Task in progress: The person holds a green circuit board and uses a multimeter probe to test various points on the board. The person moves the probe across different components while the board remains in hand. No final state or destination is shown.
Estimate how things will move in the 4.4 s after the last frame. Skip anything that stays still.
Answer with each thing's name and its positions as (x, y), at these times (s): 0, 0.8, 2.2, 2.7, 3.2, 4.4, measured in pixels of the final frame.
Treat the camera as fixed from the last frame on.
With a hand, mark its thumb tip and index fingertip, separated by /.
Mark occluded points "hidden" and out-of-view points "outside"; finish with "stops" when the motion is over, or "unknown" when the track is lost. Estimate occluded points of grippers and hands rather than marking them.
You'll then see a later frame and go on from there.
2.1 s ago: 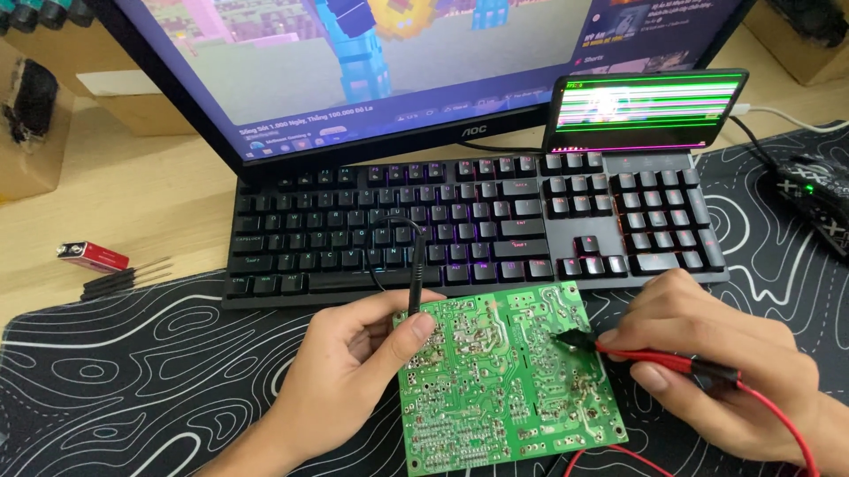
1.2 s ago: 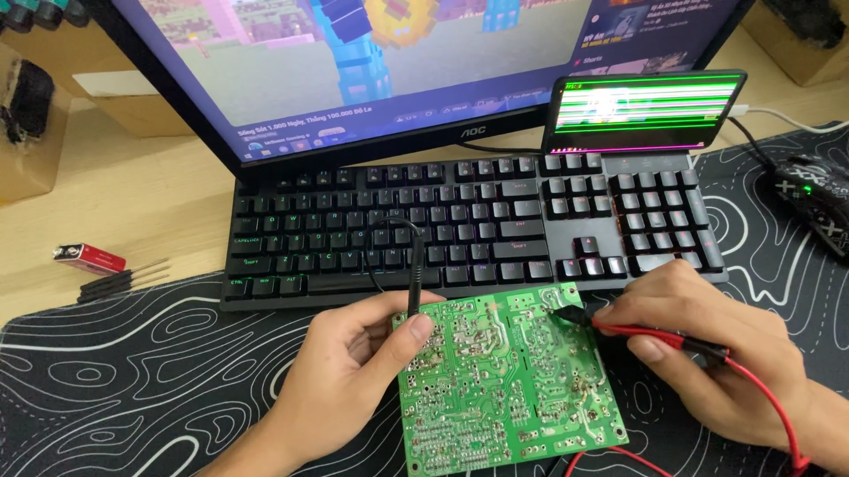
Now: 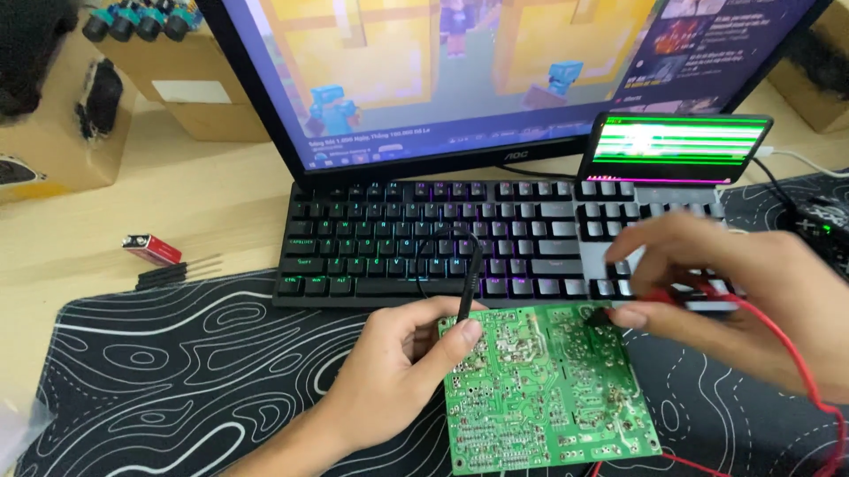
green circuit board: (544, 387) (546, 382) (537, 366) (530, 356) stops
red multimeter probe: (657, 298) (610, 304) hidden hidden hidden (628, 253)
black multimeter probe: (470, 285) (465, 281) (454, 274) (446, 261) stops
left hand: (475, 329)/(493, 320) (473, 326)/(491, 310) (463, 311)/(477, 297) (456, 304)/(469, 288) (457, 300)/(474, 289) (462, 304)/(477, 287)
right hand: (620, 313)/(613, 263) (633, 306)/(618, 306) unknown

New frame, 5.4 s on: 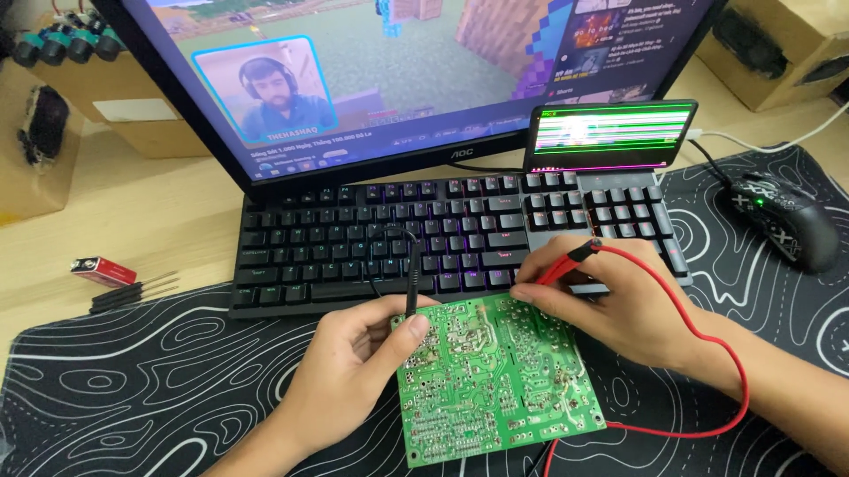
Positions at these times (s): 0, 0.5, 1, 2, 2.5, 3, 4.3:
red multimeter probe: (558, 269) (557, 271) (568, 262) (576, 257) (570, 267) (588, 278) (593, 291)
black multimeter probe: (413, 280) (413, 280) (415, 278) (415, 275) (411, 277) (429, 285) (413, 286)
right hand: (522, 296)/(534, 294) (522, 298)/(531, 297) (531, 288)/(537, 288) (530, 282)/(540, 278) (526, 291)/(534, 295) (531, 289)/(548, 298) (544, 292)/(536, 295)

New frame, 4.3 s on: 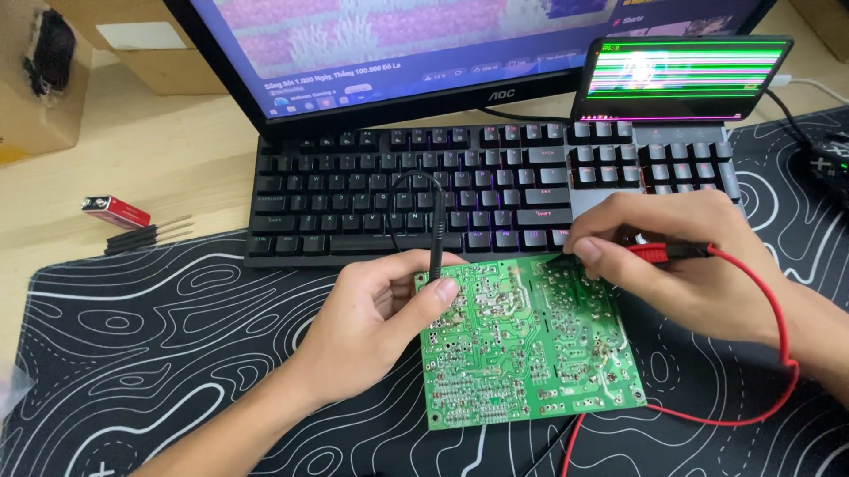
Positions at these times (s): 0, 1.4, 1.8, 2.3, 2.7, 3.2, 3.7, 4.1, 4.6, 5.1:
red multimeter probe: (639, 253) (618, 293) (612, 317) (615, 329) (617, 341) (623, 333) (620, 338) (627, 352) (632, 347) (635, 351)
right hand: (582, 252)/(572, 256) (558, 282)/(548, 280) (556, 301)/(546, 298) (559, 305)/(549, 310) (557, 314)/(549, 315) (564, 313)/(553, 316) (562, 319)/(553, 322) (568, 330)/(558, 335) (572, 322)/(562, 330) (579, 324)/(562, 336)

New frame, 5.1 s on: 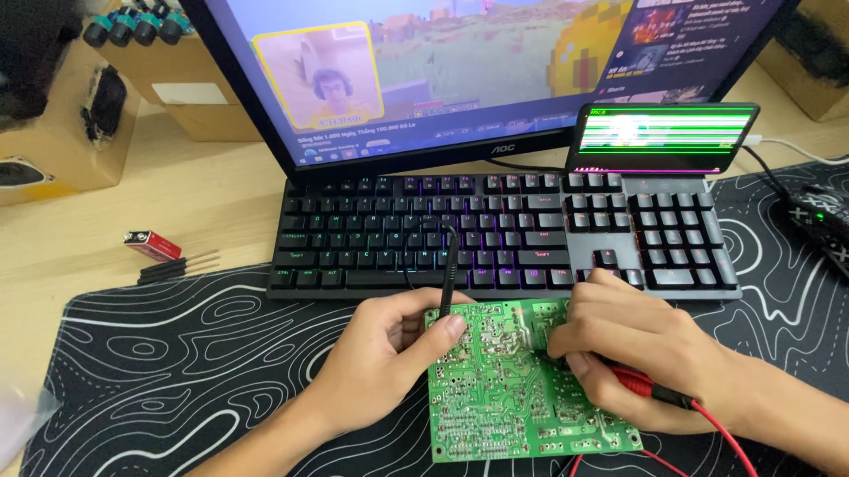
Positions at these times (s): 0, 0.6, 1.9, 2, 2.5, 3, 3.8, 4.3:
red multimeter probe: (622, 378) (619, 375) (598, 382) (596, 383) (598, 373) stops
black multimeter probe: (448, 280) (446, 278) (437, 279) (428, 280) (397, 293) (395, 292) (397, 286) (389, 296)
left hand: (461, 325)/(480, 312) (460, 324)/(478, 308) (456, 323)/(480, 307) (454, 322)/(479, 309) (448, 321)/(479, 310) (446, 318)/(483, 316) (452, 307)/(485, 321) (449, 311)/(480, 316)
right hand: (571, 351)/(556, 363) (565, 347)/(551, 356) (545, 372)/(530, 367) (545, 374)/(529, 369) (555, 369)/(535, 366) (557, 366)/(543, 368) (558, 366)/(548, 368) (558, 368)/(535, 367)

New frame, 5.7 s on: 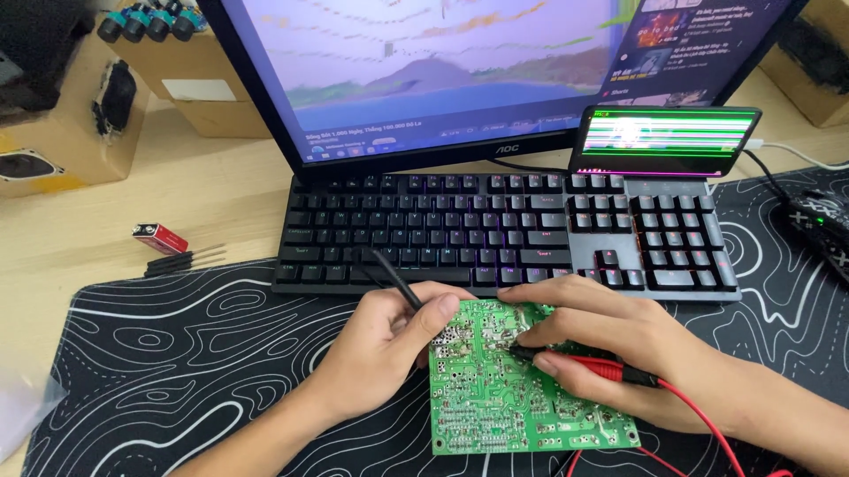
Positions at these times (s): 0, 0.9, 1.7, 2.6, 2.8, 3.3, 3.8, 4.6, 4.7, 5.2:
black multimeter probe: (399, 282) (452, 263) (442, 272) (444, 266) (442, 264) (440, 263) (442, 263) (442, 271) stops
left hand: (452, 302)/(478, 314) (454, 303)/(483, 310) (458, 313)/(480, 305) (457, 303)/(483, 306) (455, 300)/(484, 307) (456, 299)/(483, 311) (457, 297)/(482, 317) (459, 307)/(484, 315) (459, 308)/(483, 316) (458, 305)/(426, 356)

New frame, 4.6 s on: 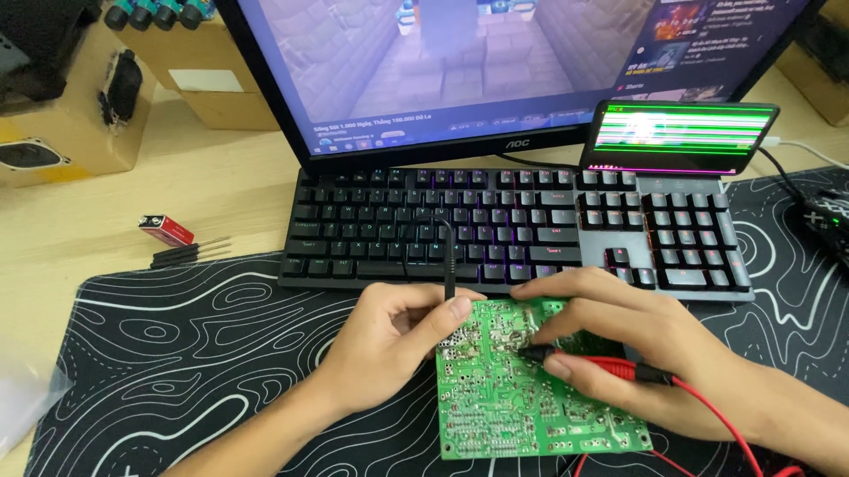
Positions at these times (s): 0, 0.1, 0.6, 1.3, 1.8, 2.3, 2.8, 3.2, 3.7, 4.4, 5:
left hand: (467, 303)/(492, 312) (467, 305)/(491, 313) (466, 301)/(433, 352) (467, 305)/(479, 328) (467, 306)/(493, 306) stops
right hand: (556, 366)/(537, 351) (555, 371)/(535, 356) (550, 366)/(527, 356) (553, 365)/(527, 353) (559, 371)/(530, 351) (553, 365)/(526, 345) (551, 353)/(528, 347) (549, 351)/(534, 351) (546, 350)/(532, 350) (551, 352)/(540, 351) (545, 372)/(522, 348)

